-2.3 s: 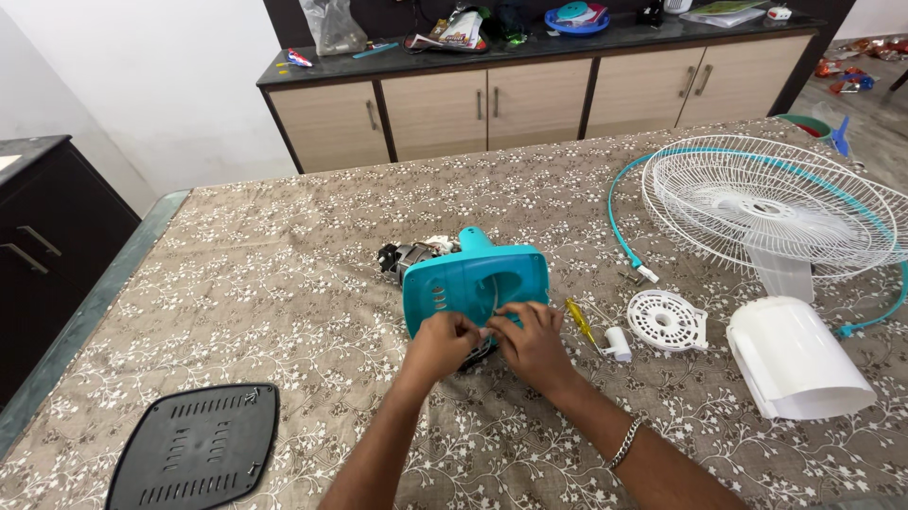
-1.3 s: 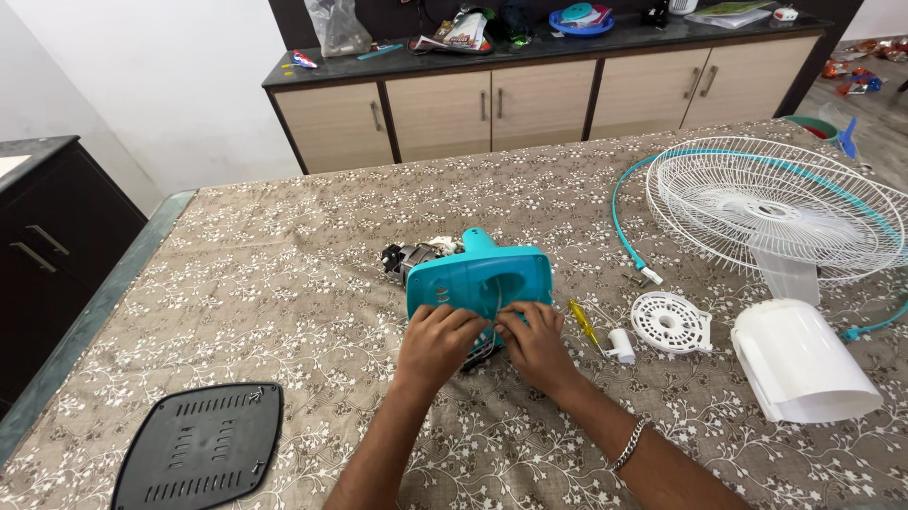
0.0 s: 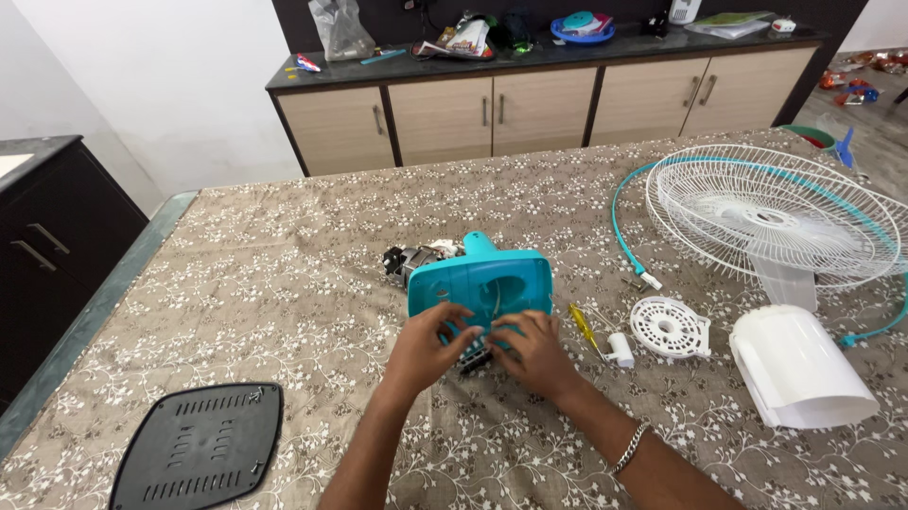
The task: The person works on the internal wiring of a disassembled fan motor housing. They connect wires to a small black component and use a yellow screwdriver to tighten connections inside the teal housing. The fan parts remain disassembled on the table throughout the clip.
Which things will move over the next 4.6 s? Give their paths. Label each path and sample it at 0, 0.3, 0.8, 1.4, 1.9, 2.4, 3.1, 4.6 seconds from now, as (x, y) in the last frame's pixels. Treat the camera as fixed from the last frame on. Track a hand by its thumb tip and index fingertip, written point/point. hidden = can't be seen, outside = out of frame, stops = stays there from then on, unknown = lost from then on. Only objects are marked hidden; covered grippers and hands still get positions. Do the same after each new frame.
left hand: (480, 334)/(469, 319) (492, 344)/(482, 328) (475, 343)/(472, 337) (482, 355)/(474, 341) (472, 348)/(471, 342) (462, 342)/(459, 338) (476, 350)/(473, 346) (463, 340)/(460, 340)

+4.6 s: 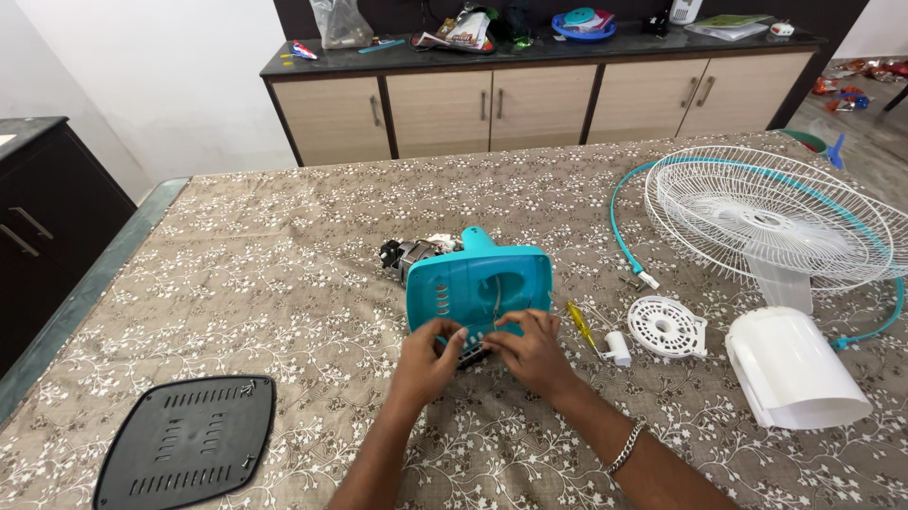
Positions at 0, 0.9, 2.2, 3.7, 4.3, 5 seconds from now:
left hand: (461, 337)/(458, 337) (473, 351)/(464, 352) (466, 347)/(462, 337) (471, 348)/(471, 346) stops

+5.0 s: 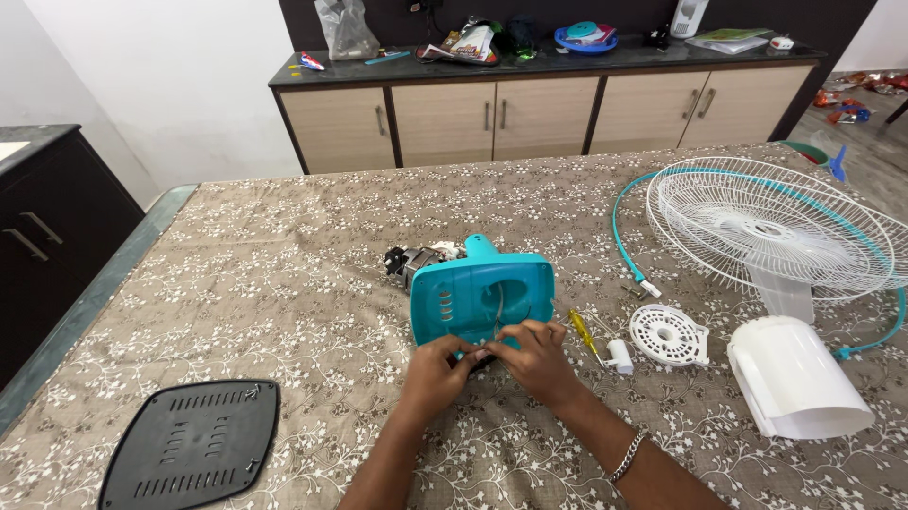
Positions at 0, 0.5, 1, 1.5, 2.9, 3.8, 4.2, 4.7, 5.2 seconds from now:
black switch block with white buttons: (481, 361) (479, 356) (482, 358) (468, 336) (475, 316) (478, 324) stops
left hand: (478, 357)/(473, 352) (477, 371)/(467, 337) (486, 372)/(472, 339) (480, 351)/(454, 320) (484, 328)/(468, 299) (487, 337)/(473, 310) stops
right hand: (498, 357)/(490, 347) (499, 351)/(499, 342) (505, 336)/(507, 325) (505, 336)/(503, 319) (503, 332)/(503, 325) stops

